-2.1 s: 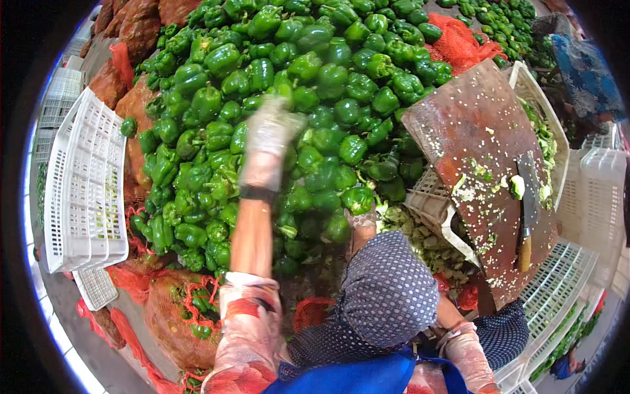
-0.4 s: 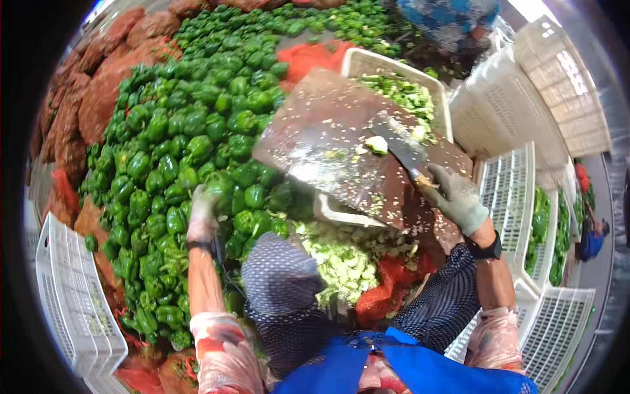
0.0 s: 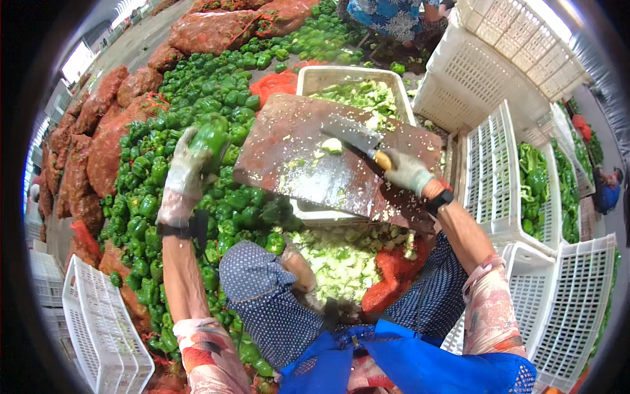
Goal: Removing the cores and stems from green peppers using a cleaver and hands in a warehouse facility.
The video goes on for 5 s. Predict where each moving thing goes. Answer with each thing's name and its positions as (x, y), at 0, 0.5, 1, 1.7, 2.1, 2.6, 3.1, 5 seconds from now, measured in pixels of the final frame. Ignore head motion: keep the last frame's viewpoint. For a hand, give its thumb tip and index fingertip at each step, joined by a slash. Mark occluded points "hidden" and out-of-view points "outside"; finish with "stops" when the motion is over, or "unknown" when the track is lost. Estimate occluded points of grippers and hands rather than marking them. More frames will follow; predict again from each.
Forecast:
cleaver with wooden handle: (359, 143) (289, 182) (368, 111) (337, 157) (347, 136) (364, 140) (355, 147) (418, 161)
green bell pepper: (210, 138) (217, 95) (273, 130) (318, 157) (381, 157) stops
left hand: (207, 148)/(196, 126) (196, 105)/(196, 79) (264, 131)/(250, 110) (305, 149)/(306, 145) (306, 155)/(303, 158) (304, 162)/(296, 157) (304, 162)/(299, 159) (330, 293)/(328, 290)
right hand: (386, 168)/(386, 159) (345, 193)/(340, 199) (390, 125)/(387, 129) (379, 187)/(364, 179) (395, 176)/(378, 160) (388, 177)/(381, 161) (368, 166)/(365, 162) (440, 176)/(433, 173)

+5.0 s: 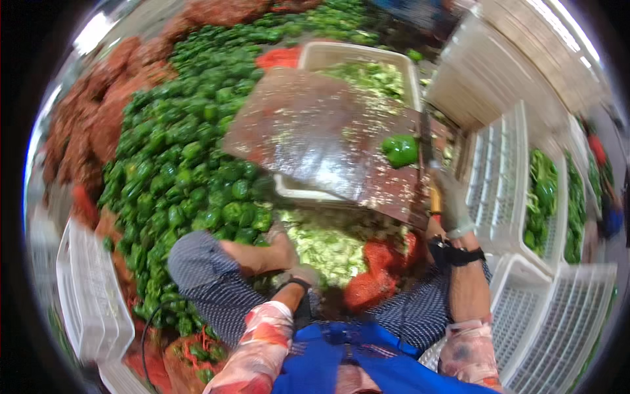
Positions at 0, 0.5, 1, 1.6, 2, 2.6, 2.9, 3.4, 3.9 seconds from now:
cleaver with wooden handle: (427, 153) (400, 134) (404, 129) (397, 123) (394, 123) (393, 119) (400, 120) (398, 118) (400, 155)
green pepper half: hidden (334, 164) (321, 128) stops
green bell pepper: hidden hidden hidden hidden hidden hidden hidden (214, 234) (186, 176)
left hand: (319, 277)/(317, 273) (327, 162)/(327, 163) (196, 115)/(197, 100) (185, 252)/(180, 245) (204, 207)/(202, 200) (202, 238)/(186, 236) (222, 229)/(214, 220) (217, 233)/(208, 234) (181, 182)/(186, 171)
right hand: (446, 170)/(438, 166) (411, 146)/(402, 147) (409, 154)/(402, 141) (420, 143)/(410, 141) (423, 138)/(413, 137) (419, 138)/(410, 136) (418, 140)/(410, 136) (419, 141)/(409, 140) (398, 149)/(403, 136)

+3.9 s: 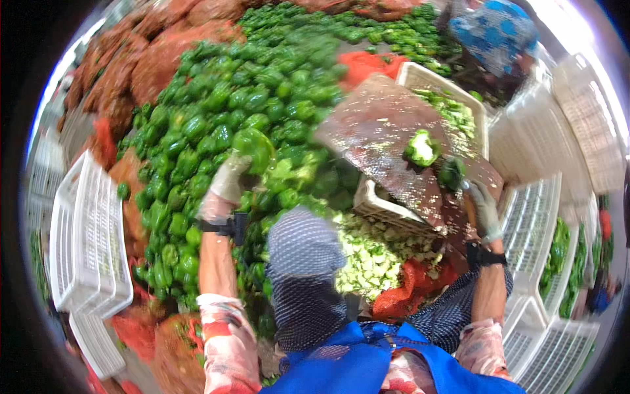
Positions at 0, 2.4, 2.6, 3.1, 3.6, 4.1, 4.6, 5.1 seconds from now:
cleaver with wooden handle: (465, 192) (420, 160) (418, 159) (419, 162) (424, 164) (420, 167) (409, 152) (384, 152)
green bell pepper: (253, 150) hidden hidden hidden hidden (430, 144) stops
green bell pepper: hidden hidden hidden (149, 216) (179, 205) (347, 118) (380, 131) (370, 130)
left hand: (247, 155)/(251, 144) (195, 273)/(191, 262) (199, 250)/(188, 246) (163, 216)/(149, 209) (190, 204)/(183, 198) (334, 111)/(339, 102) (360, 123)/(360, 127) (349, 130)/(353, 130)
right hand: (467, 187)/(468, 176) (440, 177)/(430, 177) (442, 177)/(433, 176) (440, 179)/(433, 181) (442, 185)/(433, 184) (431, 197)/(428, 185) (413, 188)/(414, 168) (397, 170)/(395, 160)

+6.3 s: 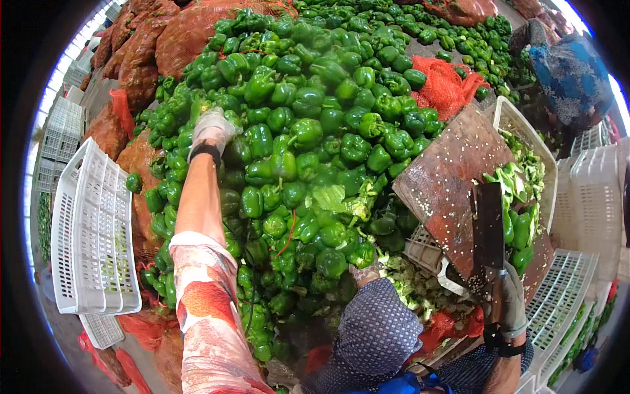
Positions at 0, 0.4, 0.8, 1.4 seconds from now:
green bell pepper: hidden (227, 126) (322, 139) (463, 189)
left hand: (234, 125)/(219, 112) (230, 135)/(216, 119) (316, 141)/(327, 120) (463, 198)/(457, 178)
right hand: (505, 273)/(494, 257) (503, 274)/(492, 257) (497, 270)/(490, 255) (481, 296)/(491, 270)

